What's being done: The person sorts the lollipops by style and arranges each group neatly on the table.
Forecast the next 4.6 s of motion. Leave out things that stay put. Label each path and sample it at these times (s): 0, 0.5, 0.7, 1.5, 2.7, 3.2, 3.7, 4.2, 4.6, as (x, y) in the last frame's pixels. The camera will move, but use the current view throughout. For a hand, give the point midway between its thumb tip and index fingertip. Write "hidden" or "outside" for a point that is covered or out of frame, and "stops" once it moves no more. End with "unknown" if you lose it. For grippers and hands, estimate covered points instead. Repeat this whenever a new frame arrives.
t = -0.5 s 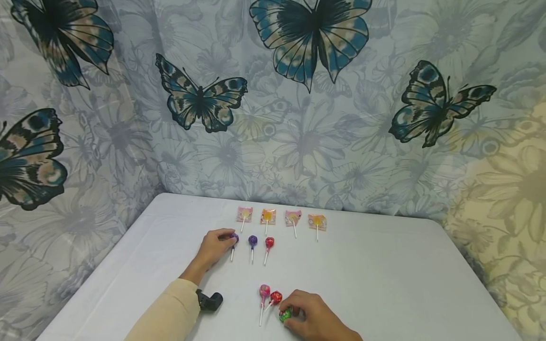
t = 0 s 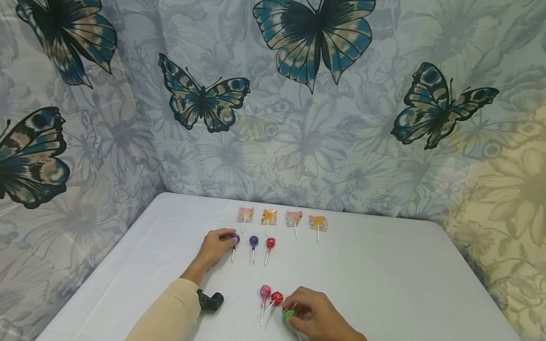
green ball lollipop: (289, 315) (294, 301) (299, 295) (306, 248) (291, 238) (288, 242) stops
right hand: (291, 317) (298, 301) (303, 294) (313, 247) (298, 236) (295, 240) stops

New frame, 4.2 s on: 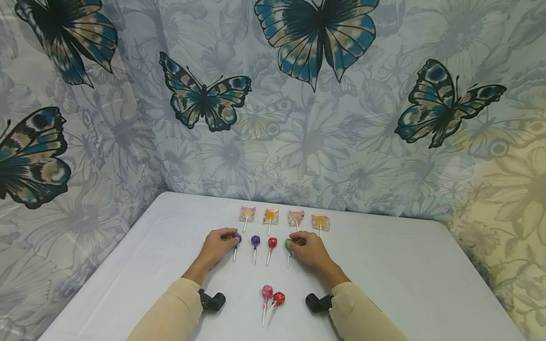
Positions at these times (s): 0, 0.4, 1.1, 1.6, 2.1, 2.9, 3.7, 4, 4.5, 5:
red ball lollipop: (278, 300) (278, 300) (278, 300) (278, 300) (278, 300) (278, 300) (277, 301) (278, 304) (279, 298) (288, 290)
right hand: (296, 243) (298, 242) (309, 232) (311, 243) (303, 267) (289, 285) (284, 299) (284, 305) (284, 300) (292, 290)

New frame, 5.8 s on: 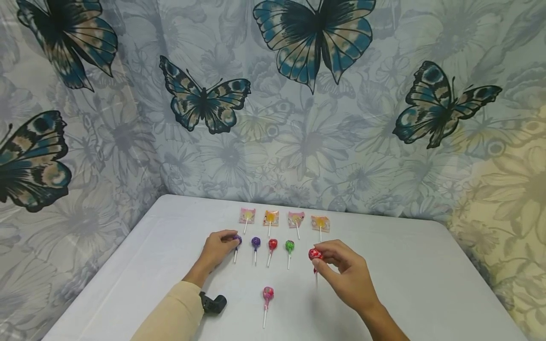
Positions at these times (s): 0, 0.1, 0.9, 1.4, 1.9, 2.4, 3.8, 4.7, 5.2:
red ball lollipop: (316, 257) (318, 249) (314, 237) (309, 240) (307, 246) stops
right hand: (322, 256) (325, 249) (320, 234) (316, 238) (314, 243) (314, 245) (321, 237) (324, 245) (314, 258)

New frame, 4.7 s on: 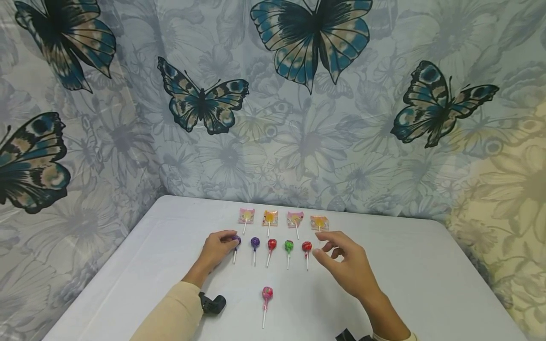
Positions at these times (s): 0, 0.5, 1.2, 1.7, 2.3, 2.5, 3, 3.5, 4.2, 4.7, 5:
pink ball lollipop: (267, 296) (267, 296) (267, 296) (267, 296) (267, 296) (267, 296) (268, 295) (267, 297) (283, 275) (307, 262) (316, 257)
right hand: (323, 245) (313, 258) (288, 275) (276, 282) (272, 286) (271, 287) (269, 293) (270, 296) (286, 275) (312, 264) (321, 259)

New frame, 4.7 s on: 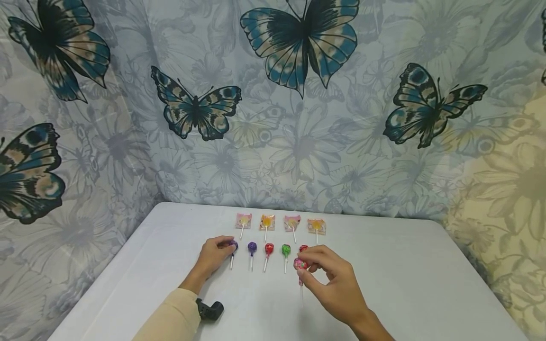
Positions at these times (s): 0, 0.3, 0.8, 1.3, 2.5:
pink ball lollipop: (300, 265) (309, 259) (320, 245) (324, 236) (321, 248)
right hand: (305, 267) (314, 261) (327, 246) (332, 237) (329, 246)

